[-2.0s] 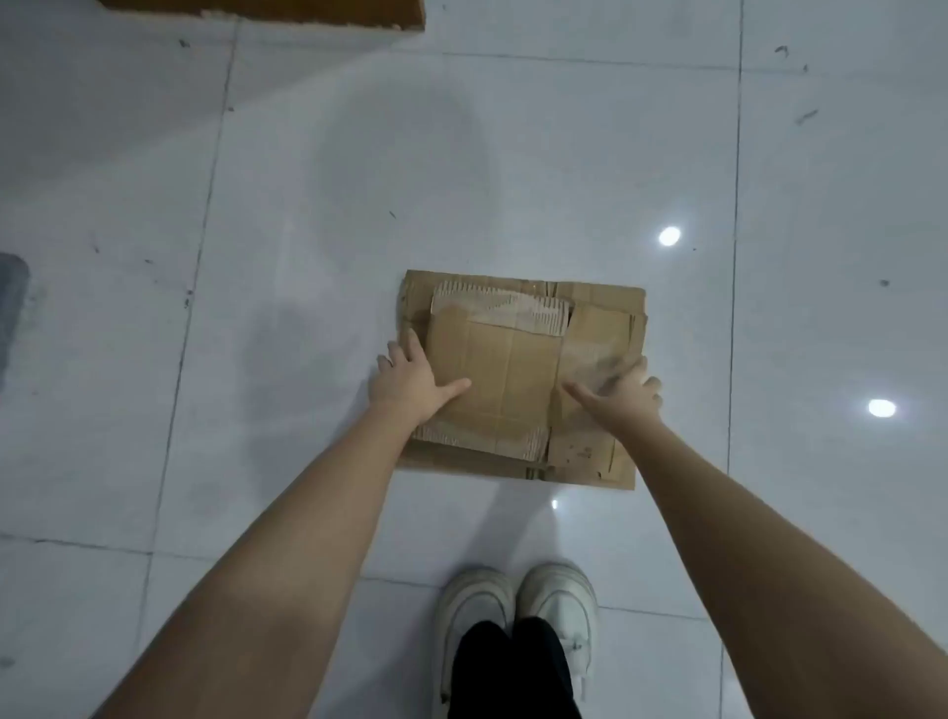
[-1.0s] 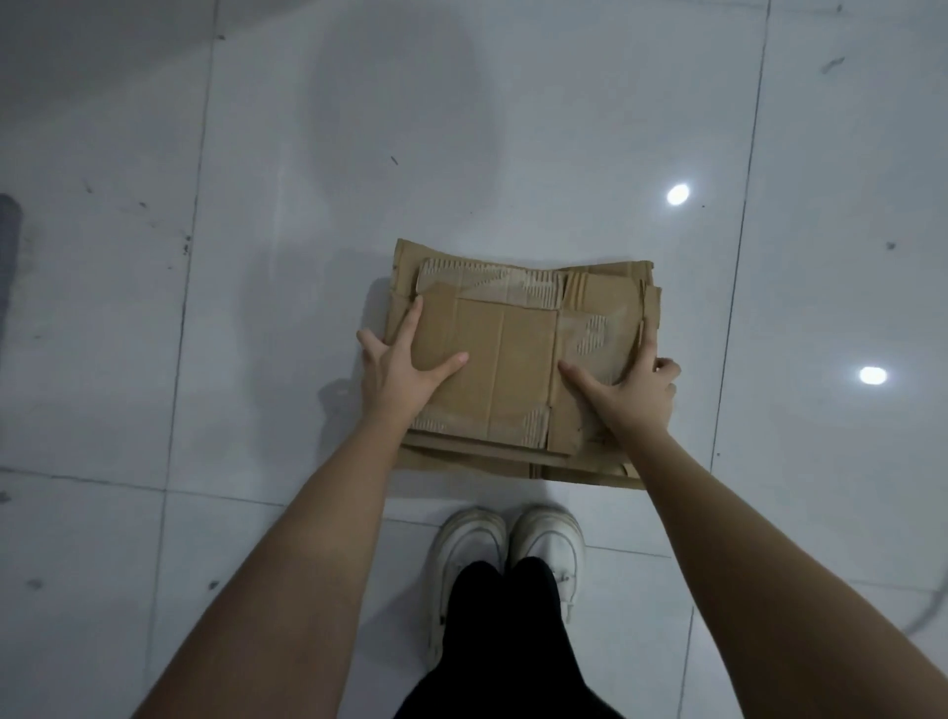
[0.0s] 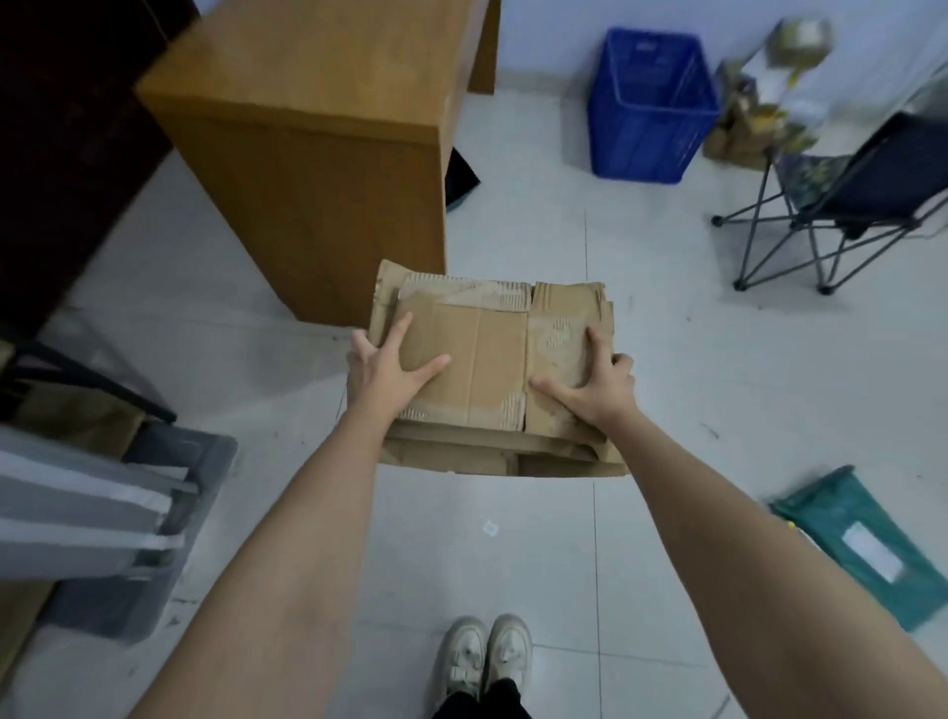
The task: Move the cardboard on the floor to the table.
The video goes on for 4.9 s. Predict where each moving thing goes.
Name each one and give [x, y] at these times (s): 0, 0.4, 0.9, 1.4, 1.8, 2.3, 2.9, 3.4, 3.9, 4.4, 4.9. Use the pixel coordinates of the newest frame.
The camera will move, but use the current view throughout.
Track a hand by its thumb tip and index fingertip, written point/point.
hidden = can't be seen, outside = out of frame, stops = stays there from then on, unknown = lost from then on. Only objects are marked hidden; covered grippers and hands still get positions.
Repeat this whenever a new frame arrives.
small brown cardboard box: [499, 360] [478, 245] [492, 90] outside outside outside outside outside outside outside outside
stack of large flattened cardboard: [499, 385] [489, 291] [499, 162] [569, 48] [549, 19] outside outside outside outside outside outside
left hand: [448, 353]/[405, 313] [409, 228]/[353, 184] [413, 61]/[347, 16] outside outside outside outside outside outside outside outside
right hand: [530, 376]/[592, 325] [527, 259]/[618, 194] [545, 104]/[652, 44] outside outside outside outside outside outside outside outside

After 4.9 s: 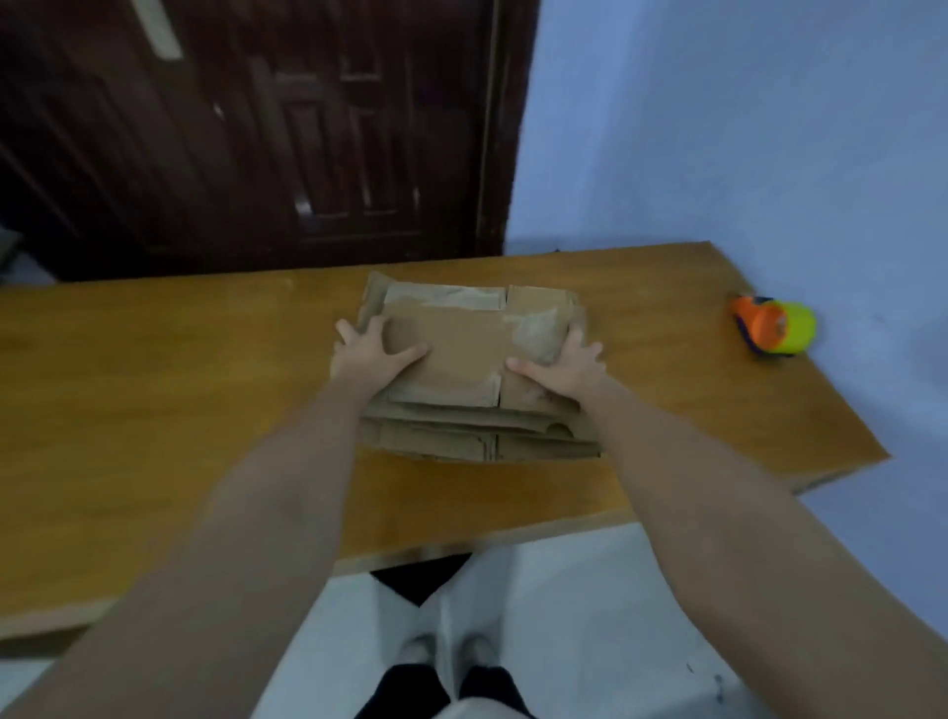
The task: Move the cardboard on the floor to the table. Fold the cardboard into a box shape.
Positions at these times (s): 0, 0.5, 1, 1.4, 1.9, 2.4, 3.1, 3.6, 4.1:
small brown cardboard box: [474, 350] [315, 412] [312, 444] [311, 446] [306, 443] [338, 396] [624, 376] [721, 403] [713, 337]
stack of large flattened cardboard: [478, 383] [295, 453] [285, 470] [284, 475] [500, 407] stops
left hand: [429, 345]/[387, 318] [259, 420]/[206, 398] [258, 462]/[208, 430] [256, 453]/[196, 435] [254, 445]/[191, 437] [285, 391]/[228, 382] [585, 357]/[528, 329] [685, 386]/[624, 363] [680, 323]/[625, 302]
right hand: [502, 360]/[572, 325] [343, 420]/[416, 365] [342, 459]/[411, 403] [338, 447]/[394, 404] [315, 448]/[390, 410] [343, 400]/[424, 375] [643, 381]/[721, 382] [745, 408]/[806, 409] [737, 340]/[790, 338]

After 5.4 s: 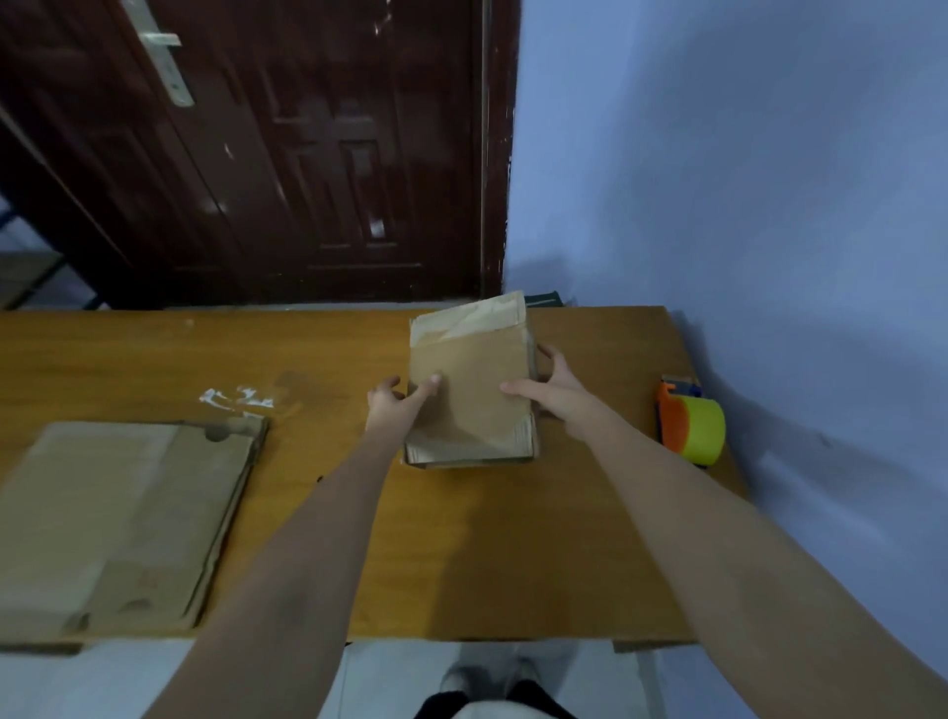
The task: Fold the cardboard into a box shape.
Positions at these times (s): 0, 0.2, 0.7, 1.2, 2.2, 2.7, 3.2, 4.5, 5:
small brown cardboard box: [471, 385] [465, 387] [465, 404] [475, 411] [471, 451] [470, 451] [467, 450] [487, 440] [487, 445]
left hand: [434, 372]/[397, 379] [429, 381]/[396, 385] [421, 391]/[407, 383] [445, 418]/[413, 378] [381, 431]/[388, 414] [393, 416]/[393, 408] [410, 414]/[419, 400] [440, 464]/[437, 403] [427, 439]/[434, 409]
right hand: [495, 388]/[534, 344] [488, 390]/[520, 346] [504, 419]/[530, 374] [514, 436]/[550, 375] [554, 431]/[549, 416] [543, 420]/[546, 410] [525, 417]/[542, 375] [536, 477]/[532, 413] [542, 451]/[536, 419]

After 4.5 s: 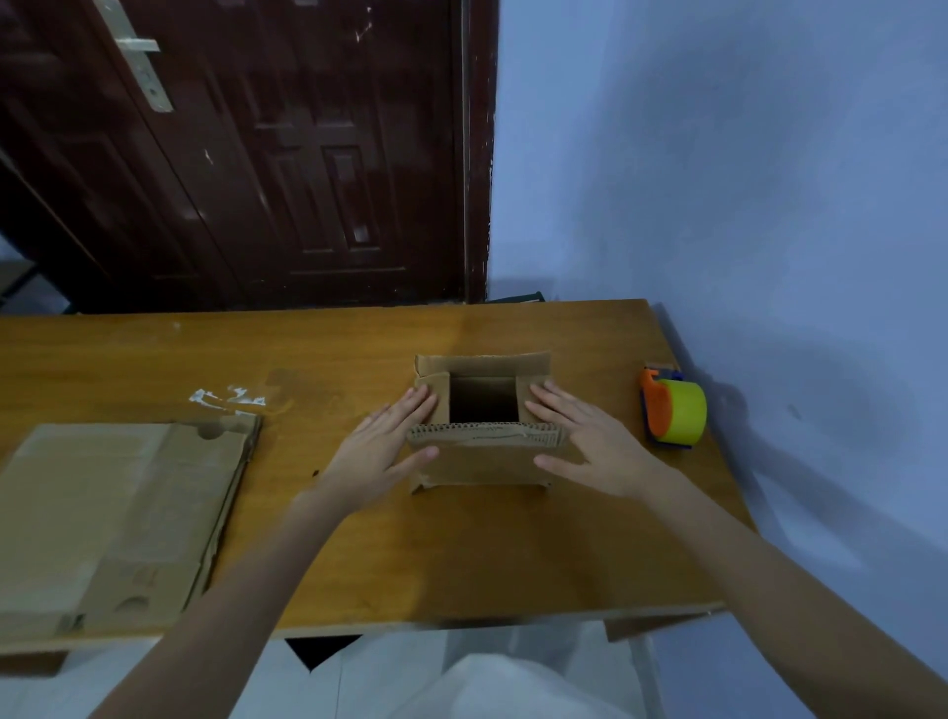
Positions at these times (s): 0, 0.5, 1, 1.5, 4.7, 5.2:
small brown cardboard box: [483, 422] [483, 428] [483, 428] [484, 426] [532, 403] [501, 439]
left hand: [438, 446]/[433, 389] [425, 423]/[430, 396] [428, 421]/[419, 391] [427, 429]/[441, 395] unknown
right hand: [532, 455]/[525, 396] [536, 430]/[528, 402] [530, 430]/[553, 354] [532, 426]/[526, 395] [523, 465]/[548, 459] [503, 527]/[514, 497]

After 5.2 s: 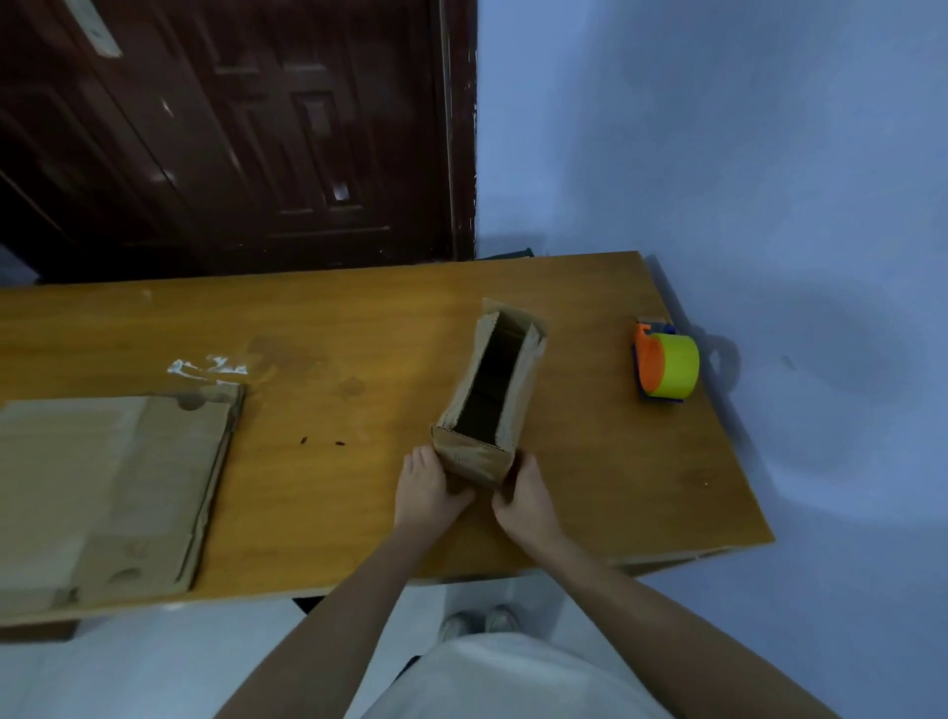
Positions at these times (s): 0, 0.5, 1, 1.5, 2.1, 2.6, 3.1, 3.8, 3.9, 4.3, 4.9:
small brown cardboard box: [490, 400] [505, 395] [473, 395] [474, 395] [480, 393] stops
left hand: [470, 486]/[436, 462] [449, 442]/[419, 436] [436, 399]/[419, 405] [424, 368]/[416, 367] [423, 369]/[412, 362] [432, 387]/[414, 339] [440, 401]/[392, 338] [447, 409]/[399, 336] [448, 406]/[399, 335] [445, 401]/[400, 339] [445, 404]/[432, 367]
right hand: [495, 486]/[505, 457] [573, 338]/[573, 323] [539, 337]/[542, 338] [535, 374]/[540, 387] [526, 374]/[546, 375] [528, 382]/[542, 351] [536, 376]/[543, 347] [511, 400]/[513, 347] [515, 394]/[520, 349] [519, 389]/[521, 353] [518, 392]/[518, 356]

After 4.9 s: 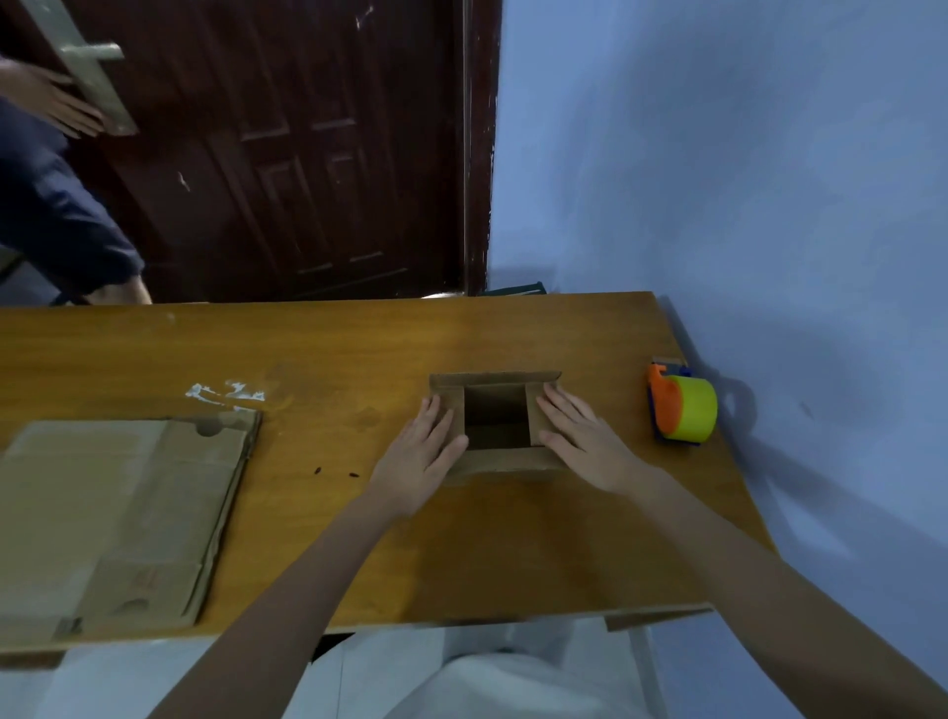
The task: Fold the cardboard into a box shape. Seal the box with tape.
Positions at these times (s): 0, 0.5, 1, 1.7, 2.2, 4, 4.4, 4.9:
small brown cardboard box: [496, 424] [500, 430] [502, 431] [500, 426] [505, 426] [516, 424] stops
orange tape dispenser with yellow-green tape: [681, 403] [681, 403] [681, 403] [681, 403] [681, 403] [672, 395] [631, 331] [567, 349]
left hand: [466, 442]/[452, 402] [449, 430]/[449, 408] [453, 430]/[419, 369] [456, 421]/[457, 388] [472, 448]/[467, 400] [479, 415]/[478, 402] [464, 412]/[483, 400] [471, 372]/[482, 376]
right hand: [538, 431]/[537, 394] [547, 440]/[541, 416] [545, 439]/[566, 362] [495, 451]/[491, 404] [494, 449]/[492, 403] [643, 411]/[679, 392] [642, 353]/[655, 348] [628, 310]/[612, 336]

